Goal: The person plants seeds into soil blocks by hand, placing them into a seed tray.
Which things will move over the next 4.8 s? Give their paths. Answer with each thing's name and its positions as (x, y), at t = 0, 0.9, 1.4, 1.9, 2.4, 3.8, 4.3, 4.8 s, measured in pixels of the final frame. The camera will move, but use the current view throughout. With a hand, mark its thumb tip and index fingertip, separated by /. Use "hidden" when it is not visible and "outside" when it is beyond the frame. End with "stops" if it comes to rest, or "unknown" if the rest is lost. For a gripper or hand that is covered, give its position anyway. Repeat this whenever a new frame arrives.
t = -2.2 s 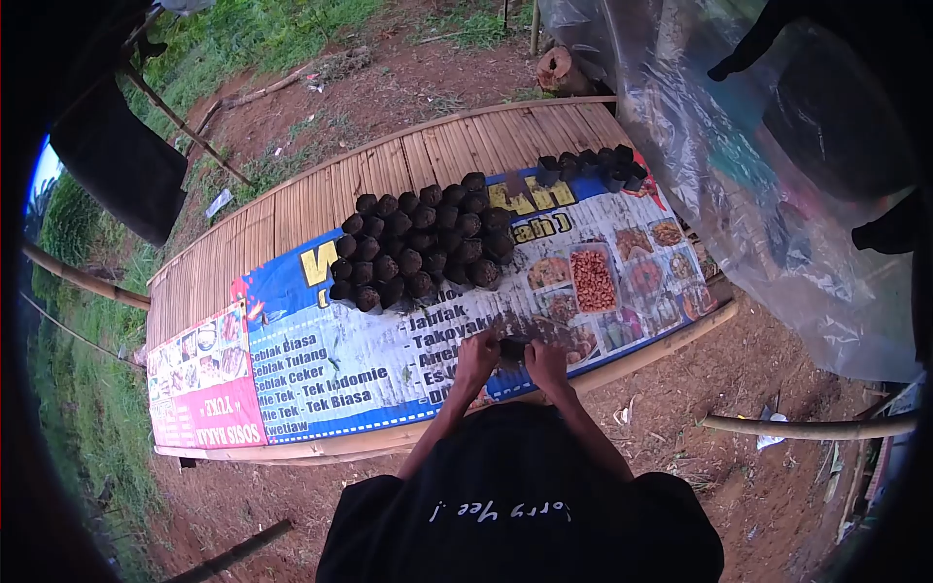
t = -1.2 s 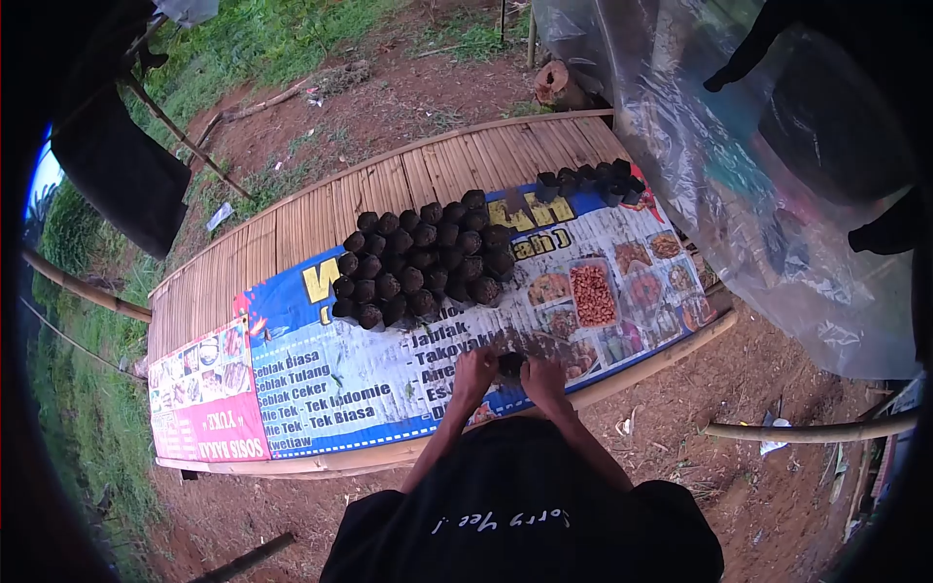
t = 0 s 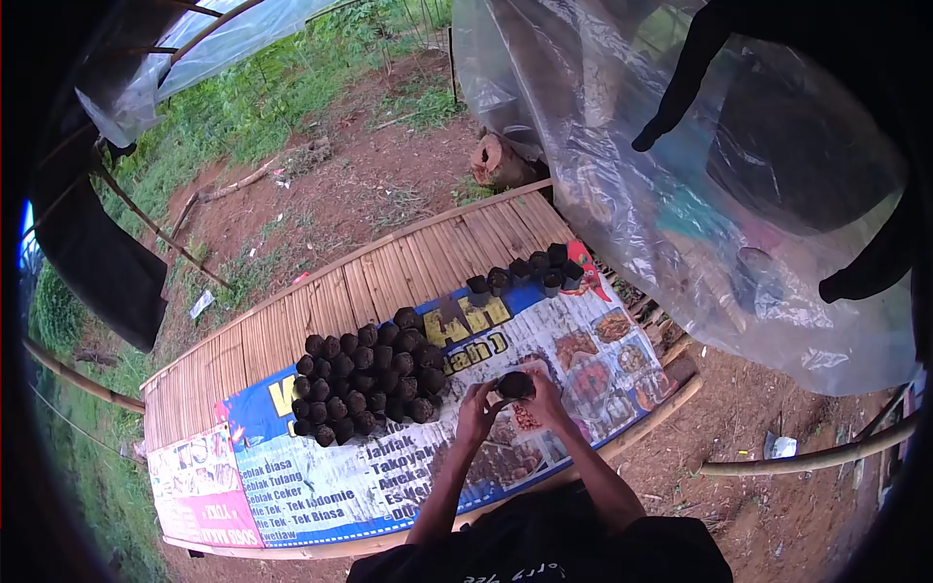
black soil-filled polybag: (515, 386) (533, 291) stops
clear plastic tub of seeds: (528, 412) (528, 412) (534, 398) (555, 406) (596, 405) (603, 399) (600, 400) (594, 386)
clear plastic lid: (589, 383) (589, 383) (589, 383) (612, 377) (596, 398) (614, 326) (624, 363) (633, 389)
left hand: (504, 405)/(495, 381) (528, 312)/(518, 296) (522, 384)/(501, 367) (537, 416)/(524, 393) (576, 404)/(570, 392) (584, 410)/(573, 395) (582, 419)/(574, 400) (581, 412)/(571, 393)
right hand: (513, 402)/(520, 378) (532, 310)/(542, 301) (578, 392)/(592, 344) (643, 359)/(637, 350) (612, 374)/(609, 366) (642, 332)/(643, 323) (629, 378)/(637, 362) (622, 400)/(627, 401)

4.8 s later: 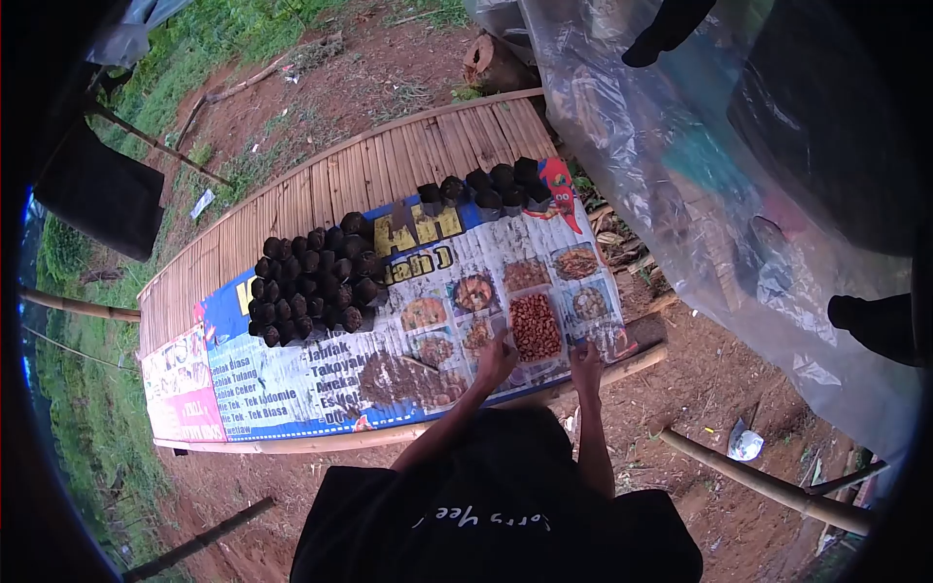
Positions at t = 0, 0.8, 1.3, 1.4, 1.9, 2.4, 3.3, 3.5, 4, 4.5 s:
clear plastic tub of seeds: (535, 326) (529, 348) stops
black soil-filled polybag: (350, 318) (350, 318) (350, 318) (350, 318) (350, 318) (350, 318) (367, 363) (371, 377) (368, 378) (362, 380)
left hand: (514, 352)/(508, 328) (511, 350)/(489, 338) (518, 353)/(497, 330) (515, 352)/(494, 327) (392, 380)/(394, 369) (336, 378)/(340, 369) (363, 365)/(359, 349) (375, 372)/(372, 358) (368, 378)/(363, 363) (363, 378)/(356, 362)
right hand: (569, 349)/(576, 351) (558, 360)/(558, 354) (557, 361)/(558, 354) (560, 361)/(563, 354) (446, 355)/(446, 341) (358, 318)/(376, 315) (387, 361)/(394, 362) (387, 374)/(395, 372) (423, 382)/(426, 373) (430, 377)/(435, 367)

